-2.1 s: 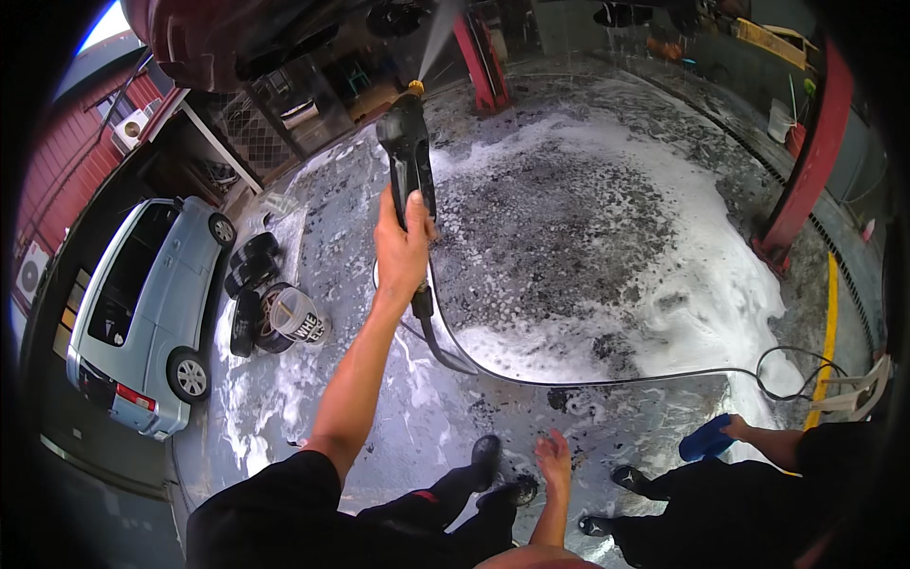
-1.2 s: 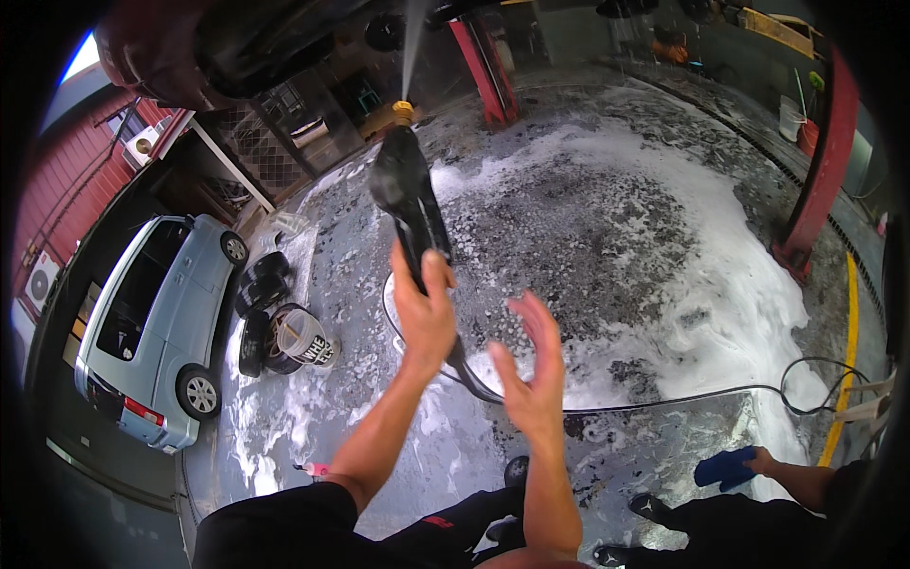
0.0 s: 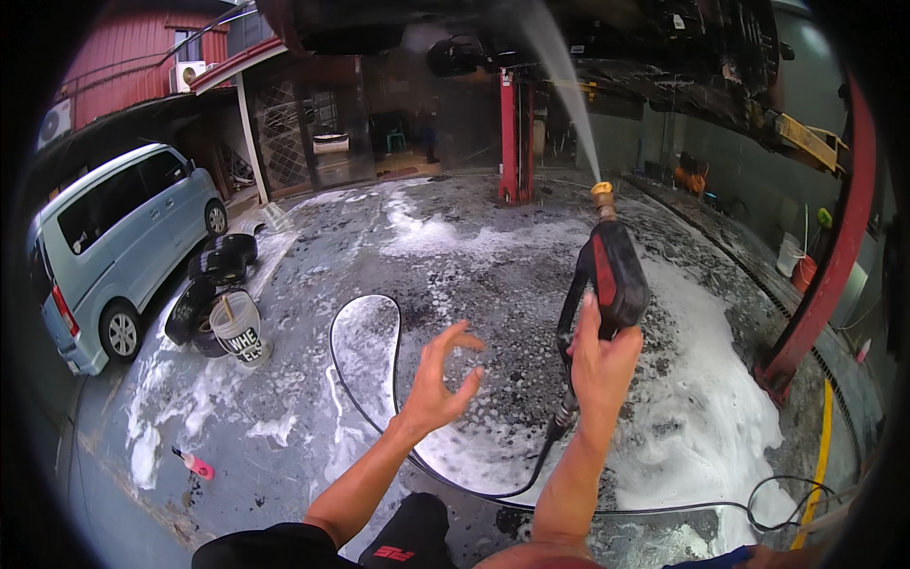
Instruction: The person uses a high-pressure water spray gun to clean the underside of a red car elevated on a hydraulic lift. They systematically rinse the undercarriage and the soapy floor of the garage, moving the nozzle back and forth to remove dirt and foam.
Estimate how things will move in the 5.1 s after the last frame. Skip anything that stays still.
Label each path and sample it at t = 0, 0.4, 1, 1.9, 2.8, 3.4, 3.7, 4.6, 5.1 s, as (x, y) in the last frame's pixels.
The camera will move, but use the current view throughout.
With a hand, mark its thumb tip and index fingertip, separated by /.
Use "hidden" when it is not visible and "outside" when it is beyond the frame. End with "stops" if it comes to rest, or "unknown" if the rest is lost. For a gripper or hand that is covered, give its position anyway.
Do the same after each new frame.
black and red pressure washer spray gun: (609, 284) (577, 320) (560, 335) (609, 342) (733, 384) (764, 304) (792, 142) (726, 81) (689, 121)
left hand: (479, 372)/(465, 323) (468, 392)/(466, 376) (465, 424)/(463, 418) (443, 427)/(440, 424) (471, 430)/(469, 427) (480, 432)/(477, 428) stops
right hand: (584, 298)/(583, 302) (567, 322)/(560, 332) (552, 341)/(548, 342) (597, 342)/(590, 351) (718, 379)/(712, 382) (752, 293)/(749, 313) (770, 130)/(784, 154) (704, 88)/(731, 117) (668, 119)/(696, 145)

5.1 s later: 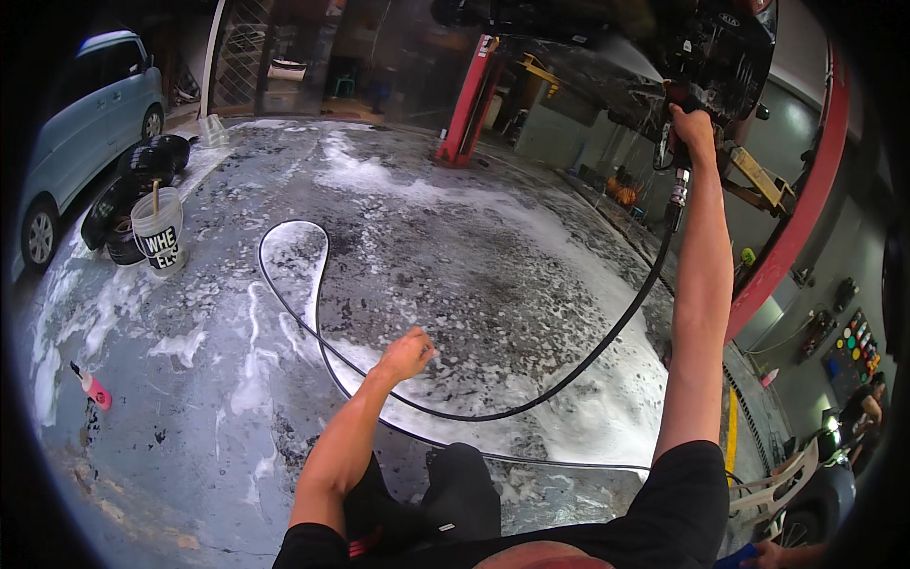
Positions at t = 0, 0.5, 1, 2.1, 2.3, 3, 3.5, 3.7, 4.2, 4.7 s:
black and red pressure washer spray gun: (682, 108) (640, 144) (606, 173) (583, 320) (571, 329) (562, 370) (566, 369) (562, 364) (557, 359) (569, 362)
left hand: (433, 353)/(429, 350) (428, 353)/(423, 349) (419, 354)/(414, 351) (421, 359)/(417, 354) (419, 359)/(415, 354) (426, 371)/(424, 366) (442, 375)/(439, 369) stops
right hand: (667, 101)/(681, 127) (630, 147)/(631, 166) (598, 171)/(596, 187) (583, 319)/(573, 309) (571, 327)/(561, 318) (564, 372)/(554, 363) (560, 367)/(552, 362) (556, 362)/(549, 358) (550, 357)/(540, 365) (560, 359)/(554, 362)

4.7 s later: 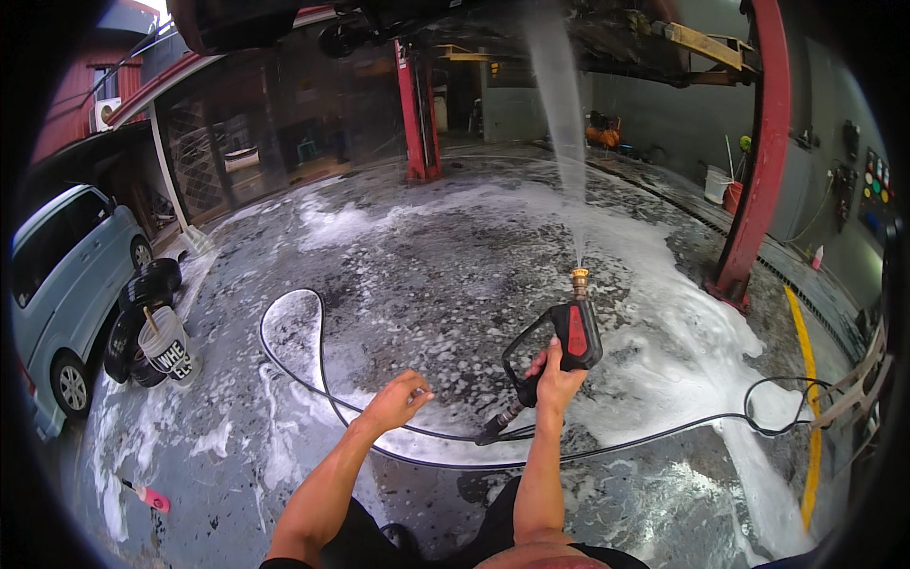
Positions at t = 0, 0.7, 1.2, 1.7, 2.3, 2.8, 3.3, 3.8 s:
black and red pressure washer spray gun: (569, 337) (631, 302) (685, 225) (607, 94) (610, 30) (610, 4) (617, 47) (586, 109)
left hand: (432, 396)/(429, 391) (447, 396)/(444, 392) (445, 390)/(443, 386) (430, 387)/(426, 383) (414, 382)/(410, 379) stops
right hand: (556, 338)/(552, 343) (615, 302)/(609, 312) (667, 231)/(669, 234) (592, 101)/(595, 111) (586, 28)/(624, 39) (586, 2)/(620, 13) (602, 52)/(609, 74) (578, 109)/(580, 120)

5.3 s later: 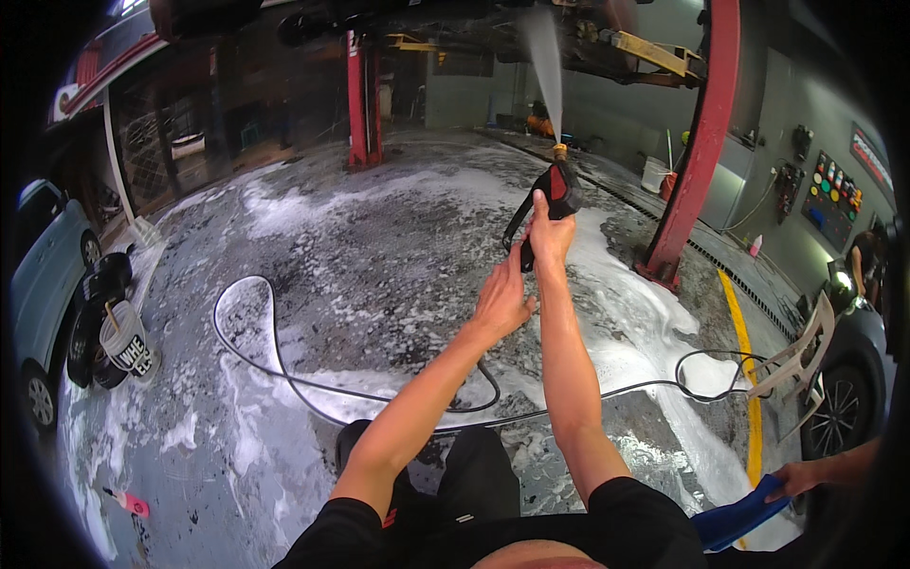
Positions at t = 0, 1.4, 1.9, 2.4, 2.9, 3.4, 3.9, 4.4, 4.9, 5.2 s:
black and red pressure washer spray gun: (550, 196) (440, 152) (455, 142) (446, 137) (422, 138) (406, 139) (379, 136) (302, 163) (168, 250) (189, 266)
left hand: (531, 297)/(513, 248) (450, 190)/(449, 204) (460, 182)/(455, 193) (446, 168)/(436, 165) (413, 176)/(401, 165) (401, 180)/(389, 174) (395, 188)/(387, 199) (334, 224)/(334, 242) (223, 308)/(231, 328) (236, 303)/(245, 324)
right hand: (537, 193)/(541, 201) (670, 318)/(689, 296) (631, 298)/(649, 277) (575, 347)/(585, 318) (556, 362)/(562, 348) (535, 366)/(536, 353) (488, 379)/(489, 370) (469, 389)/(468, 380) (466, 396)/(464, 388) (462, 398)/(461, 389)

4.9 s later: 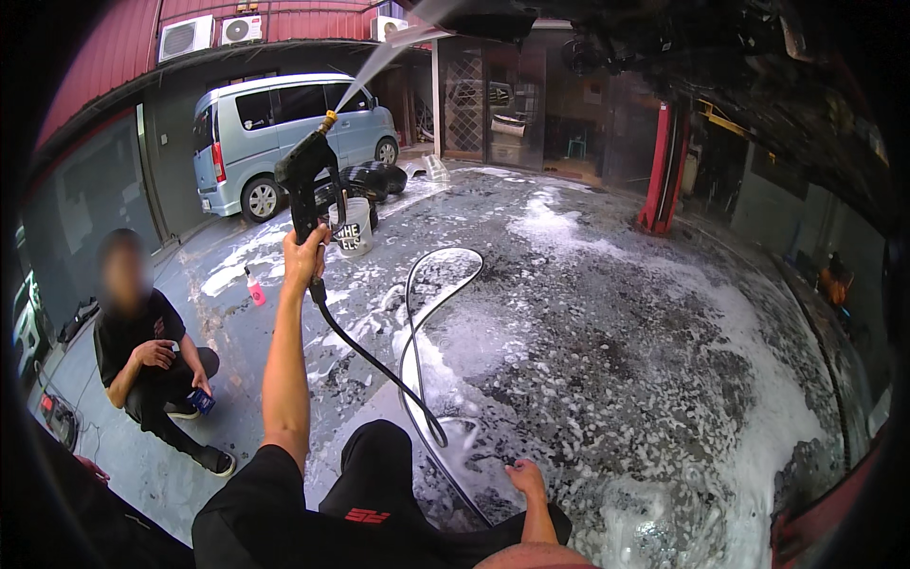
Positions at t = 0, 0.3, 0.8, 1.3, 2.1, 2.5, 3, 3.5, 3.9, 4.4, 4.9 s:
black and red pressure washer spray gun: (309, 176) (327, 192) (373, 183) (435, 171) (480, 180) (520, 206) (573, 259) (693, 279) (735, 246) (783, 150) (784, 85)
long black pressure hose: (422, 405) (422, 405) (422, 405) (422, 405) (422, 405) (422, 405) (422, 405) (422, 405) (422, 405) (533, 397) (531, 401)
left hand: (324, 225)/(325, 239) (345, 231)/(345, 247) (383, 230)/(378, 246) (432, 223)/(426, 237) (472, 240)/(464, 252) (503, 262)/(498, 259) (537, 322)/(533, 298) (601, 365)/(609, 304) (551, 329)/(560, 302) (530, 409)/(533, 401) (543, 394)/(535, 406)
right hand: (503, 467)/(515, 463) (500, 466)/(514, 462) (495, 464)/(509, 463) (495, 463)/(508, 462) (491, 456)/(503, 455) (500, 450)/(510, 448) (532, 290)/(582, 269) (685, 265)/(684, 270) (720, 235)/(725, 239) (766, 130)/(771, 147) (768, 73)/(790, 101)

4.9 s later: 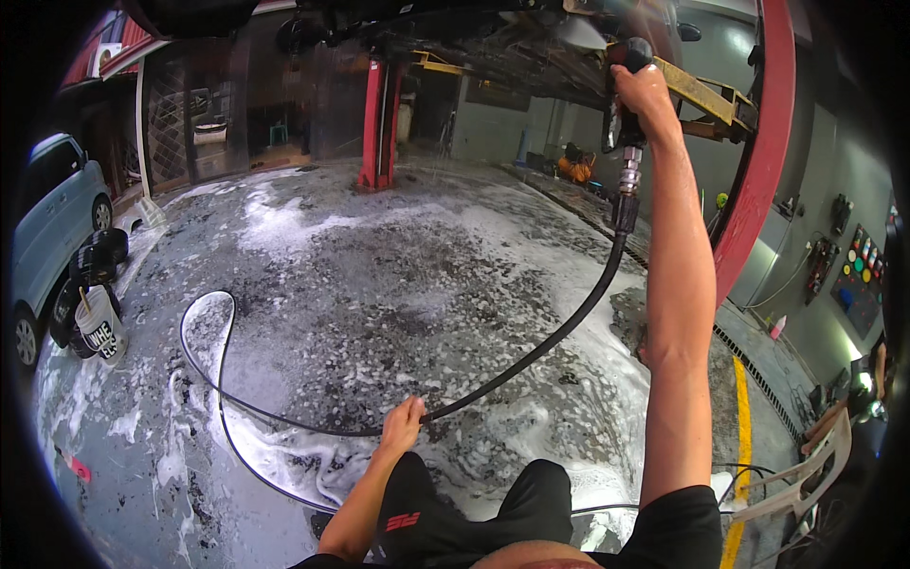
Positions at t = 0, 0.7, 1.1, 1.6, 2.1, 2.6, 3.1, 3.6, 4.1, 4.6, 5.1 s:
black and red pressure washer spray gun: (627, 74) (611, 55) (585, 89) (551, 193) (526, 251) (526, 246) (531, 244) (574, 246) (546, 243) (551, 243) (597, 243)
long black pressure hose: (427, 417) (397, 404) (373, 406) (341, 396) (314, 414) (342, 421) (375, 428) (451, 427) (436, 453) (406, 424) (412, 404)
left hand: (423, 402)/(420, 414) (410, 405)/(393, 408) (380, 410)/(364, 411) (315, 400)/(306, 402) (287, 412)/(279, 413) (325, 424)/(313, 423) (375, 431)/(353, 430) (450, 435)/(426, 442) (446, 457)/(428, 465) (422, 425)/(401, 431) (415, 406)/(395, 406)
right hand: (614, 64)/(627, 85) (599, 45)/(609, 69) (571, 89)/(576, 100) (546, 196)/(544, 203) (522, 249)/(521, 251) (520, 246)/(518, 247) (527, 246)/(526, 249) (567, 240)/(567, 232) (541, 245)/(541, 242) (547, 250)/(545, 246) (590, 245)/(591, 240)

